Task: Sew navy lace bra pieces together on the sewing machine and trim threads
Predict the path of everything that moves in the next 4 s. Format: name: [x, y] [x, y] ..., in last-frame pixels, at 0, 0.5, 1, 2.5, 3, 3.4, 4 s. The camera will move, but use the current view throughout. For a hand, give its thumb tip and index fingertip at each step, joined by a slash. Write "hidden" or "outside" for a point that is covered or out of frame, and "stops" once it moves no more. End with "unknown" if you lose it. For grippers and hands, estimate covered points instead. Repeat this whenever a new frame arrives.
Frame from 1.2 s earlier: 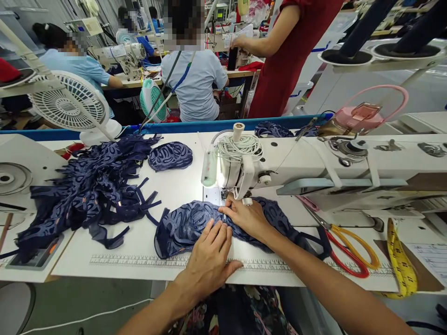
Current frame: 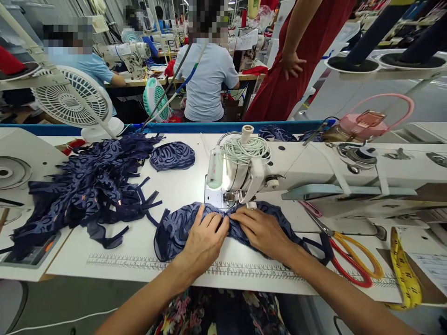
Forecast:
navy lace bra with joined cups: [229, 221] [230, 221] [230, 222] [242, 240] stops
red and yellow handled scissors: [339, 246] [339, 246] [339, 246] [276, 298] [265, 285] stops
left hand: [219, 228]/[228, 219] [221, 231]/[229, 220] [219, 222]/[228, 222] [244, 242]/[234, 240] [245, 242]/[237, 240] stops
right hand: [244, 220]/[231, 216] [246, 222]/[232, 215] [242, 223]/[231, 218] [281, 293]/[266, 331] [271, 284]/[255, 309] [257, 286]/[251, 304] [258, 291]/[258, 306]

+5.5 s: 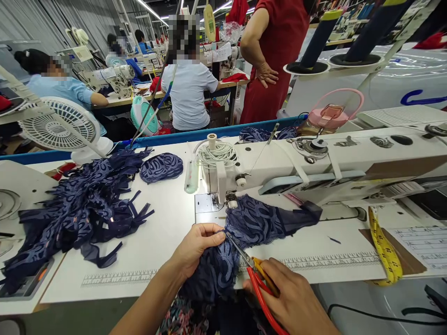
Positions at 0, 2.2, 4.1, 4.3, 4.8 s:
navy lace bra with joined cups: [228, 234] [211, 223] [210, 224] [211, 222] [211, 229]
red and yellow handled scissors: [254, 271] hidden hidden hidden [290, 208]
left hand: [229, 236]/[227, 237] [208, 251]/[211, 232] stops

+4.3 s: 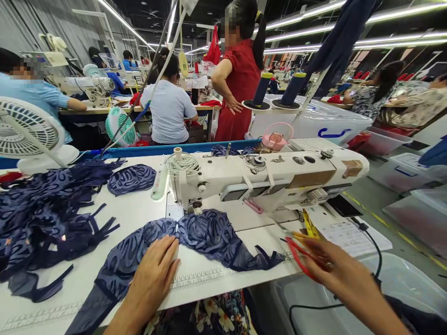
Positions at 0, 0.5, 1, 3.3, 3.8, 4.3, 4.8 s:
navy lace bra cup piece: hidden hidden hidden hidden hidden [134, 178] [146, 238]
left hand: [175, 260]/[179, 241] [175, 259]/[181, 243] [175, 250]/[184, 239] [187, 258]/[199, 253] [140, 178]/[143, 176] [128, 162]/[127, 162] [149, 236]/[153, 239]

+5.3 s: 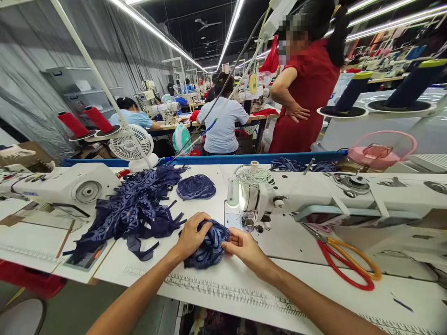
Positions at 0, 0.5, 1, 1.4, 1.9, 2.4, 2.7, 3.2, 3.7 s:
navy lace bra cup piece: [207, 245] [181, 210] [201, 265] [225, 239] [219, 237] [220, 237] [220, 236] [221, 230] [220, 215]
navy lace bra cup piece: hidden hidden [186, 212] [186, 212] [189, 212] [191, 183] [195, 187] stops
left hand: [210, 222]/[211, 225] [158, 195]/[160, 198] [210, 247]/[211, 239] [218, 214]/[221, 212] [199, 206]/[201, 202] [198, 180]/[195, 166] [205, 188]/[201, 179] [236, 246]/[242, 241] [232, 226]/[239, 225]
right hand: [220, 243]/[226, 244] [199, 200]/[202, 206] [222, 257]/[223, 264] [244, 255]/[237, 250] [246, 254]/[236, 253] [245, 253]/[235, 252] [245, 253]/[236, 248] [249, 249]/[242, 245] [248, 242]/[242, 234]

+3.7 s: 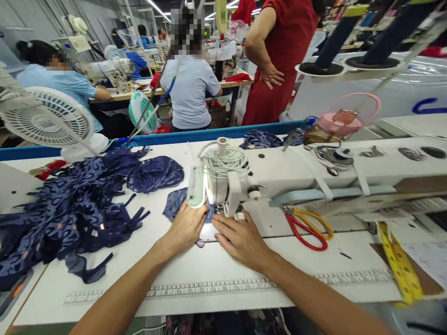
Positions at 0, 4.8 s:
left hand: [202, 216]/[210, 212] [192, 225]/[203, 224]

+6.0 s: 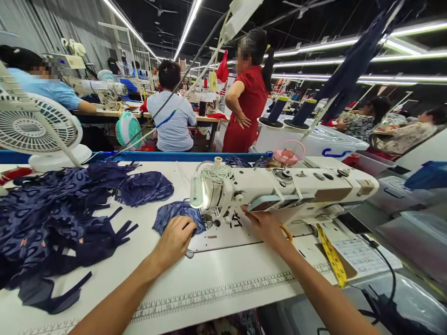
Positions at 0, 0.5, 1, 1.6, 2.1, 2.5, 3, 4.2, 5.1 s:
left hand: [189, 230]/[197, 230] [191, 229]/[198, 230] [191, 229]/[197, 230] [205, 240]/[207, 241] [194, 225]/[197, 230] [197, 225]/[200, 229] [206, 235]/[205, 245] [199, 226]/[200, 232] [198, 226]/[199, 231]
right hand: [248, 213]/[242, 215] [247, 224]/[242, 228] [243, 222]/[243, 227] [216, 237]/[215, 241] [215, 231]/[205, 225] [215, 230]/[209, 222] [216, 237]/[211, 237] [213, 233]/[205, 231] [214, 233]/[208, 229]

